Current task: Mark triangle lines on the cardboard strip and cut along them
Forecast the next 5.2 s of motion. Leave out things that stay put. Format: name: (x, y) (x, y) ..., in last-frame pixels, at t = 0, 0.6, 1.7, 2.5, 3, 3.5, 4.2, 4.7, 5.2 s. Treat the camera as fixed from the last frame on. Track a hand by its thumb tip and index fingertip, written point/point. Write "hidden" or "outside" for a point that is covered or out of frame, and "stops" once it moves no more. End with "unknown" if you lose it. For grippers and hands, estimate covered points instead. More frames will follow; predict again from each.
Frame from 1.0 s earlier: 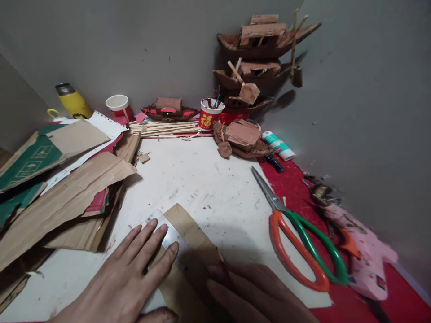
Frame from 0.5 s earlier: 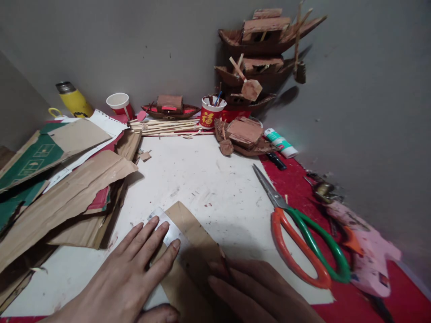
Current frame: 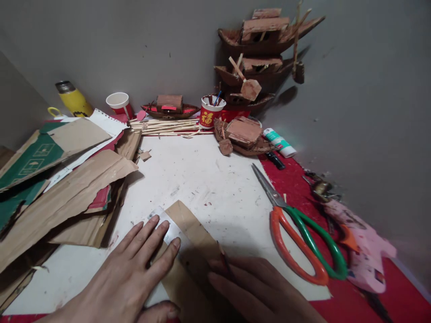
metal ruler: (193, 265) (194, 266) (194, 262) (195, 265) (195, 266) (194, 266) (188, 270) (186, 278) (194, 262)
red pencil: (225, 261) (247, 242) (199, 209) (208, 227) (226, 252) (234, 260) (256, 303) (267, 285) (271, 295)
left hand: (174, 305)/(181, 245) (167, 307)/(178, 246) (169, 305)/(180, 244) (170, 303)/(180, 245) (171, 303)/(181, 245) (172, 306)/(180, 245) (166, 305)/(174, 250) (163, 287)/(168, 241) (169, 289)/(177, 234)
right hand: (226, 301)/(209, 279) (208, 227)/(192, 228) (169, 210)/(173, 217) (180, 226)/(184, 238) (188, 242)/(196, 257) (194, 247)/(198, 262) (229, 282)/(204, 278) (217, 251)/(204, 233) (222, 249)/(206, 234)

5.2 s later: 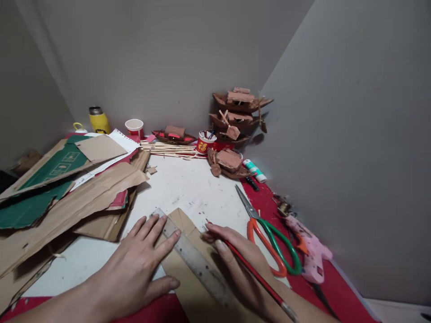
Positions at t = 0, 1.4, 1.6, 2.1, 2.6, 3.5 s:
red pencil: (248, 267) (210, 214) (208, 213) (211, 210) (209, 215) (205, 217)
left hand: (171, 281)/(180, 233) (170, 292)/(183, 238) (167, 289)/(183, 238) (168, 290)/(184, 238) (169, 293)/(183, 239) (172, 288)/(183, 238)
right hand: (216, 241)/(205, 227) (187, 216)/(186, 219) (185, 214)/(182, 218) (186, 211)/(186, 215) (185, 216)/(184, 219) (184, 218)/(181, 223)

